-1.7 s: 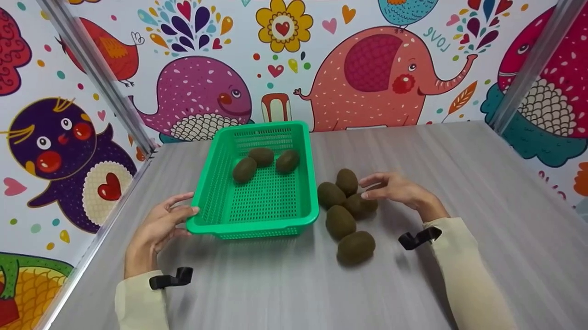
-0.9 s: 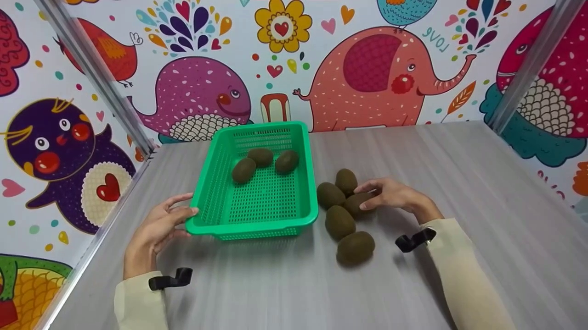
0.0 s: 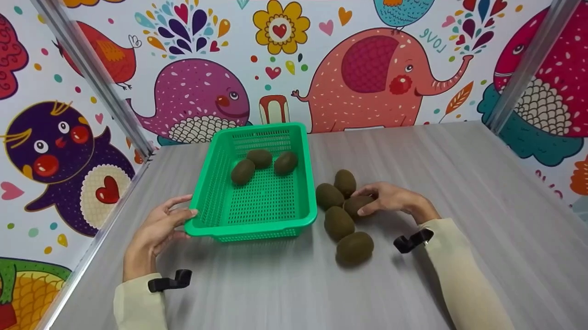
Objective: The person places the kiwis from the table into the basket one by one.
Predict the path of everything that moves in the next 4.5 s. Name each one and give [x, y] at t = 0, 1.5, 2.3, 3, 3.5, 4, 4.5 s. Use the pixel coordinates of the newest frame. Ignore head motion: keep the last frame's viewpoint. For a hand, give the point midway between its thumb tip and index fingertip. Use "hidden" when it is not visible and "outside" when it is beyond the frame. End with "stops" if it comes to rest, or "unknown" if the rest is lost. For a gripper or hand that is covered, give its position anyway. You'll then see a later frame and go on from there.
brown kiwi: [359, 206] [357, 178] [348, 176] [338, 175] [326, 170] [306, 166] [288, 161]
right hand: [355, 210] [356, 174] [350, 174] [338, 174] [327, 167] [310, 162] [294, 156]

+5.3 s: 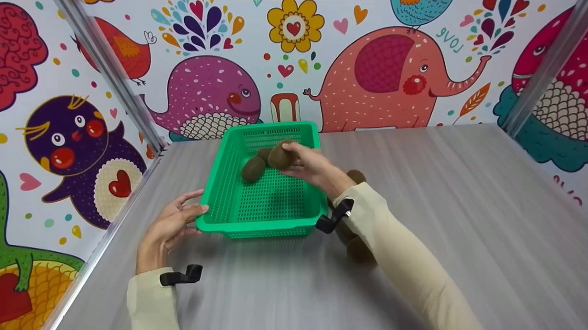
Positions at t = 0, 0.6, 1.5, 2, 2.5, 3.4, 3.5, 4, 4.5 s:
brown kiwi: [282, 155] [275, 154] [279, 169] [271, 171] stops
right hand: [285, 149] [278, 148] [280, 164] [284, 165] [284, 161] [297, 153] [300, 155] [311, 157] [330, 151]

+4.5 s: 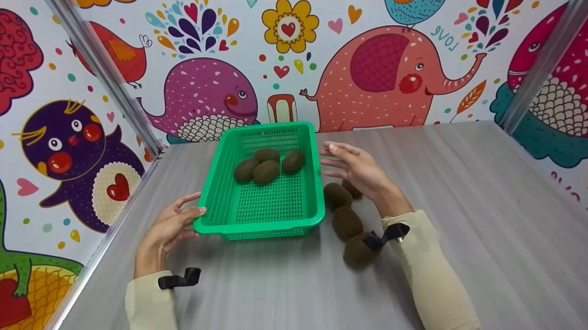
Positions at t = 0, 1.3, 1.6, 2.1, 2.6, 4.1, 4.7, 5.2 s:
brown kiwi: [352, 187] [352, 187] [352, 187] [352, 183] [353, 183] [353, 171] [344, 163] [334, 160]
right hand: [326, 151] [357, 161] [359, 166] [355, 174] [352, 178] [354, 170] [347, 161] [337, 157]

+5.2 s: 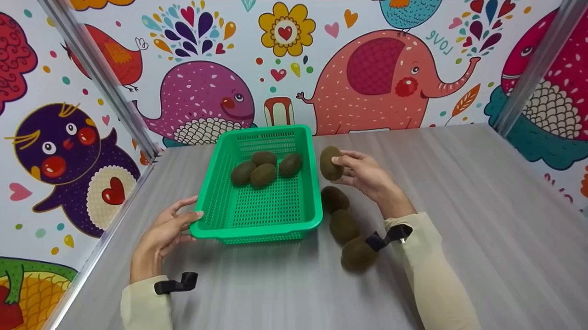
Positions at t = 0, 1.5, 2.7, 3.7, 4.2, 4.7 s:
brown kiwi: [332, 163] [277, 154] [250, 155] [248, 174] [239, 188] [235, 191]
right hand: [335, 160] [277, 149] [248, 150] [252, 168] [255, 172] [250, 170]

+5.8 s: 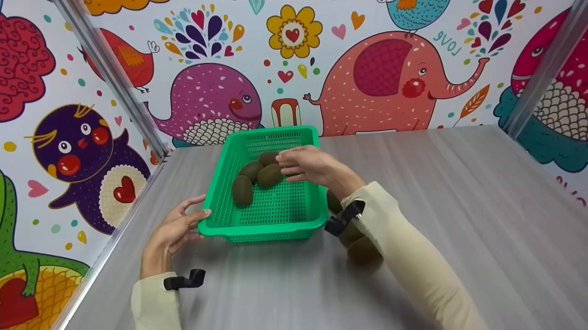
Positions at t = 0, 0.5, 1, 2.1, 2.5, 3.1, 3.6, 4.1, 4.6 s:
right hand: [277, 161] [303, 160] [317, 162] [337, 169] [338, 175] [337, 185] [335, 194] [336, 200] [338, 197]

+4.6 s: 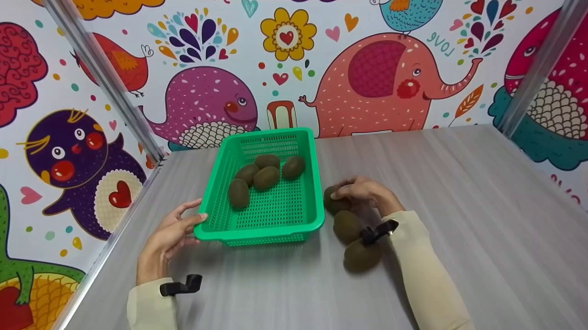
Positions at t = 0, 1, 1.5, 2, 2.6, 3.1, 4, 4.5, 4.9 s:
brown kiwi: [336, 200] [337, 186] [336, 178] [334, 171] [323, 166] [302, 167] [267, 165] [256, 175] [248, 185]
right hand: [335, 199] [336, 184] [335, 175] [333, 168] [322, 160] [299, 162] [264, 161] [252, 172] [249, 179]

